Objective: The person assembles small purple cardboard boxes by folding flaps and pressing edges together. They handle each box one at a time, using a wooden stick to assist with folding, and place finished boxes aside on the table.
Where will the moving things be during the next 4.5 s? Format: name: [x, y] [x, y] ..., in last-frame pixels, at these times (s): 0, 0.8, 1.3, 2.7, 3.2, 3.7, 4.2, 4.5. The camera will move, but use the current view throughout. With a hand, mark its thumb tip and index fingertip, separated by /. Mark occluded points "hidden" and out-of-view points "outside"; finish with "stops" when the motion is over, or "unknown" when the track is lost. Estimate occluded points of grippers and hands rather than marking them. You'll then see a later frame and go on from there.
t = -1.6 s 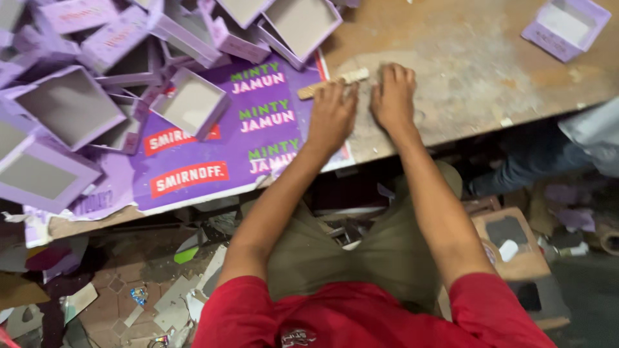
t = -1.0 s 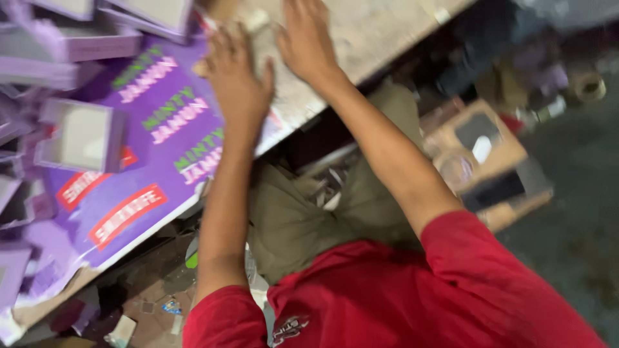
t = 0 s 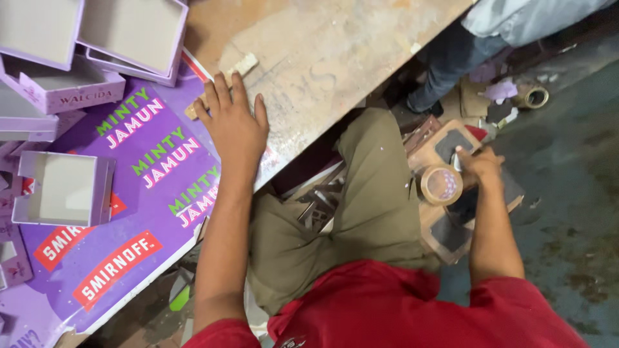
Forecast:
white earbud case: [458, 158] [331, 196] [318, 200] [305, 197] [303, 195] [310, 201] [313, 205] [319, 217]
left hand: [258, 97]/[233, 74] [339, 212]/[331, 180] [322, 211]/[313, 188] [298, 183]/[306, 189] [297, 182]/[306, 189] [306, 186]/[312, 193] [313, 197]/[319, 193] [323, 210]/[328, 197]
right hand: [454, 147]/[478, 148] [340, 201]/[331, 183] [329, 201]/[326, 189] [420, 167]/[420, 152] [422, 201]/[420, 167] [394, 279]/[395, 235] [334, 250]/[318, 209] [332, 230]/[312, 205]

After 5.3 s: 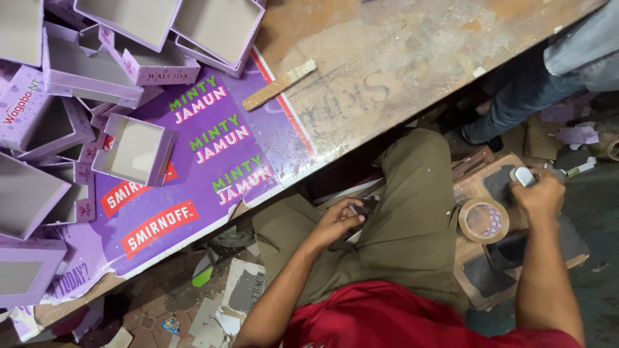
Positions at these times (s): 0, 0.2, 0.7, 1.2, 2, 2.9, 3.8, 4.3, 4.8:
flat wooden stick: [280, 85] [280, 85] [280, 85] [280, 85] [280, 85] [280, 85] [301, 52] [350, 16] [344, 6]
white earbud case: [523, 177] [516, 190] [524, 211] stops
left hand: [362, 219]/[362, 207] [363, 221]/[363, 209] [362, 221]/[362, 209] [345, 215]/[345, 204] [343, 213]/[342, 208] [314, 115]/[308, 105] [305, 54]/[293, 57] [352, 22]/[337, 27] [345, 10]/[332, 19]
right hand: [511, 184]/[528, 174] [509, 201]/[523, 186] [499, 190]/[509, 165] [326, 189]/[325, 172] [333, 198]/[327, 181] [333, 200]/[325, 184] [376, 34]/[384, 22] [382, 41]/[391, 31] outside

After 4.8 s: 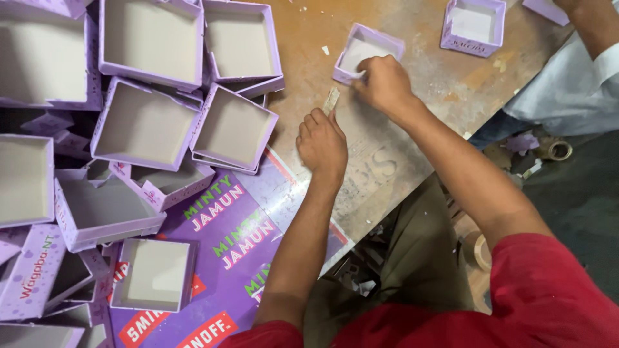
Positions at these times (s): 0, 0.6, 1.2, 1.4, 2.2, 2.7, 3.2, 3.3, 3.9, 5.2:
flat wooden stick: [329, 104] [338, 104] [317, 106] [305, 108] hidden hidden [299, 96] [303, 101] [288, 151] [297, 157]
small purple notched box: [368, 55] [377, 86] [344, 82] [326, 87] [335, 86] [340, 83] [334, 126] [333, 129] [321, 130] [328, 136]
left hand: [332, 109]/[321, 117] [336, 114]/[331, 104] [318, 126]/[320, 98] [312, 123]/[306, 105] [315, 123]/[313, 102] [353, 140]/[355, 120] [306, 109]/[304, 111] [306, 110]/[301, 112] [302, 159]/[290, 144] [315, 177]/[301, 159]
right hand: [360, 82]/[364, 70] [408, 67]/[408, 57] [372, 88]/[370, 65] [351, 101]/[356, 80] [360, 94]/[361, 78] [374, 84]/[370, 69] [351, 111]/[344, 84] [359, 157]/[335, 97] [351, 169]/[345, 112] [355, 172]/[365, 162]

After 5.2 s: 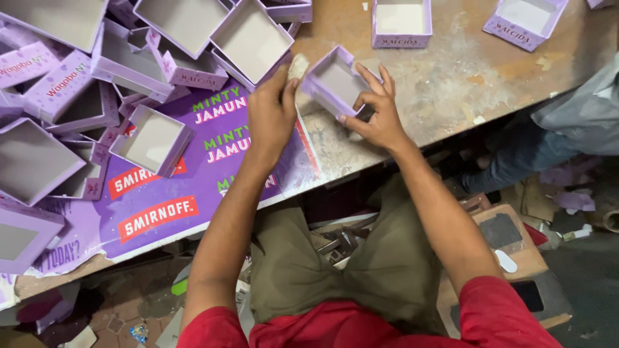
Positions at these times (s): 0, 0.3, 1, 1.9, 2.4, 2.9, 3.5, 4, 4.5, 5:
flat wooden stick: [295, 72] [340, 70] [323, 41] [278, 84] [278, 84] [341, 103] [342, 86] [343, 72] [334, 59] [375, 113]
small purple notched box: [401, 21] [401, 21] [401, 21] [394, 36] [392, 42] [374, 62] [369, 65] [372, 67] [371, 74] [368, 73]
left hand: [295, 78]/[290, 58] [335, 80]/[338, 61] [317, 48]/[320, 36] [280, 93]/[270, 83] [280, 92]/[268, 82] [331, 119]/[334, 101] [366, 117]/[368, 112] [328, 92]/[334, 69] [328, 68]/[337, 47] [363, 122]/[374, 98]
right hand: [346, 115]/[359, 111] [361, 94]/[350, 98] [357, 100]/[342, 96] unknown

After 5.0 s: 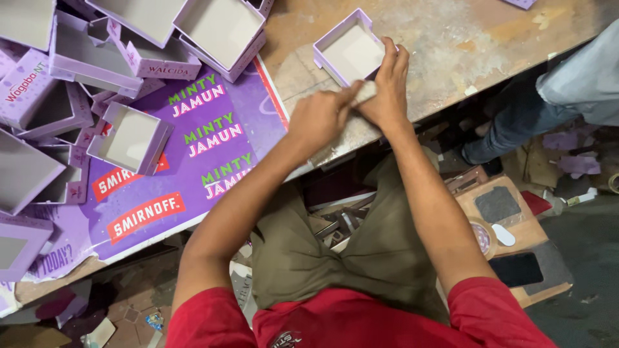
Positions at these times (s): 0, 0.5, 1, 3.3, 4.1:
flat wooden stick: [358, 95] [287, 40] [298, 55] [272, 56] [295, 109]
small purple notched box: [350, 50] [353, 52] [366, 51] hidden hidden
left hand: [345, 106]/[356, 79] [285, 51]/[284, 34] [296, 66]/[293, 46] [265, 66]/[253, 48] [296, 185]/[294, 174]
right hand: [341, 91]/[386, 38] [346, 93]/[372, 55] [348, 89]/[355, 85] outside [341, 55]/[344, 25]

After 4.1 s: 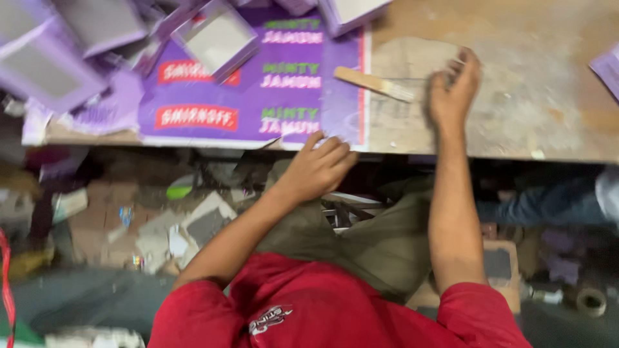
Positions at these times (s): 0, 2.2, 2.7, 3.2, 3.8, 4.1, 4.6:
smartphone in brown case: hidden outside hidden hidden [133, 344] [169, 316] [247, 264]
left hand: [345, 166]/[350, 155] outside outside outside [112, 345]/[119, 342] [153, 321]/[162, 314] [250, 274]/[238, 270]

